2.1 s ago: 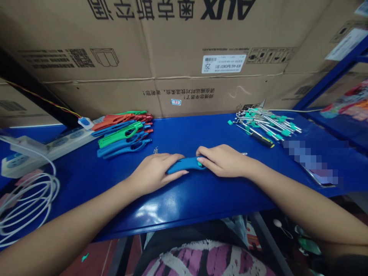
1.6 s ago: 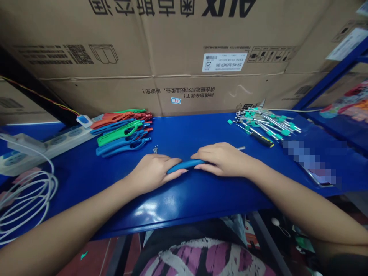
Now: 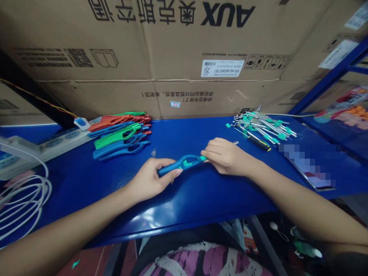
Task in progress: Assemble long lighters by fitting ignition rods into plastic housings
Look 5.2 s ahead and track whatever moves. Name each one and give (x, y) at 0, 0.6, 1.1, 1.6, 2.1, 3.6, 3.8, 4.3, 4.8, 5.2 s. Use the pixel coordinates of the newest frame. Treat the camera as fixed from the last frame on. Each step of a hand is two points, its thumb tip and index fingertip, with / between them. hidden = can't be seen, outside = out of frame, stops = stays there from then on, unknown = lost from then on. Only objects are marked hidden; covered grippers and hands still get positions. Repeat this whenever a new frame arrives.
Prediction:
blue long lighter: (194, 160) (197, 158) (199, 136) (189, 123) stops
green lighter housing half: (115, 140) (115, 140) (115, 140) (115, 140) (123, 129) (122, 129) (124, 129) (146, 140) (175, 196) (173, 188)
green lighter housing half: (118, 134) (118, 134) (118, 134) (118, 134) (125, 125) (126, 125) (126, 126) (152, 132) (176, 168) (184, 173)
left hand: (183, 170)/(175, 181) (179, 168)/(183, 156) (163, 153)/(164, 144) (132, 137)/(122, 129) (131, 136)/(126, 129) (127, 134)/(129, 127) (127, 135)/(131, 129) (156, 145)/(164, 138) (186, 195)/(195, 192) (174, 177)/(190, 171)
right hand: (205, 158)/(200, 158) (207, 156)/(206, 156) (204, 140)/(199, 133) (190, 125)/(190, 124) (207, 118)/(204, 116) (207, 139)/(201, 136) (207, 140)/(201, 137) (199, 151)/(190, 137) (192, 180)/(190, 175) (201, 175)/(201, 173)

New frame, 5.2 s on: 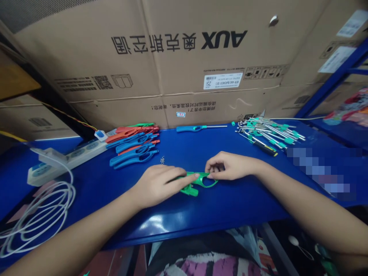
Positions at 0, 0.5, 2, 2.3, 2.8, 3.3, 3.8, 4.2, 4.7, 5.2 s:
green lighter housing half: (183, 189) (191, 190) (197, 183) (198, 182) (200, 180) stops
green lighter housing half: (191, 177) (191, 178) (195, 168) (195, 167) stops
left hand: (182, 182)/(197, 176) (187, 183)/(197, 158) (190, 191)/(197, 179) (191, 193)/(199, 179) (191, 191)/(197, 178) (188, 189)/(192, 180) stops
right hand: (208, 180)/(208, 178) (199, 181)/(206, 182) (208, 175)/(205, 172) (211, 175)/(210, 174) (214, 156)/(210, 153) (256, 139)/(256, 139) (259, 131)/(258, 129) (254, 123)/(260, 125) (253, 134)/(252, 133) (255, 121)/(254, 122)

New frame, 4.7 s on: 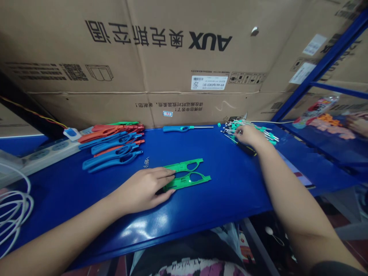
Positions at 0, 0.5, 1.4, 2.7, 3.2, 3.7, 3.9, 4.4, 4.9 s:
right hand: (237, 136)/(235, 135) (238, 123)/(237, 124) (238, 135)/(239, 138) (230, 137)/(227, 128) (227, 130)/(227, 127) (233, 139)/(230, 140) (233, 138)/(227, 134) (232, 134)/(226, 128) (234, 130)/(234, 131)

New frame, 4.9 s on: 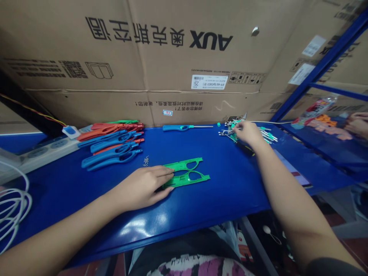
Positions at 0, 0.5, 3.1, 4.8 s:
green lighter housing half: (185, 179) (184, 179) (177, 180) (177, 180)
left hand: (172, 189)/(176, 179) (172, 189)/(176, 179) (227, 121)/(224, 121) unknown

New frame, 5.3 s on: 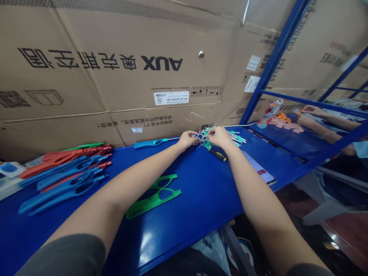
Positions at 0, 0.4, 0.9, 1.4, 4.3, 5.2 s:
metal ignition rod with wires: hidden hidden hidden hidden (203, 140) (165, 182)
right hand: (207, 136)/(207, 137) (206, 136)/(204, 138) (206, 136)/(205, 137) (206, 134)/(205, 135) (203, 141)/(201, 142) (169, 186)/(167, 186)

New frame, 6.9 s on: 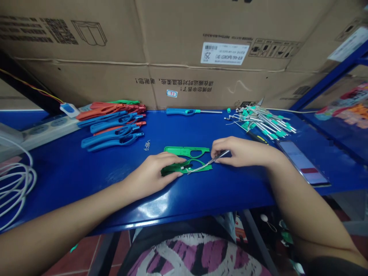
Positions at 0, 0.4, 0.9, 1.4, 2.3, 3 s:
metal ignition rod with wires: (214, 160) (211, 163) (211, 163) (207, 165) (202, 164) (202, 164)
left hand: (181, 173)/(188, 162) (181, 171)/(187, 161) (181, 171)/(187, 162) (180, 171)/(187, 163) (178, 173)/(183, 171) (178, 173)/(180, 171)
right hand: (217, 161)/(216, 162) (214, 168)/(218, 165) (214, 163)/(220, 167) (205, 168)/(217, 167) (188, 169)/(186, 168) (187, 169)/(187, 170)

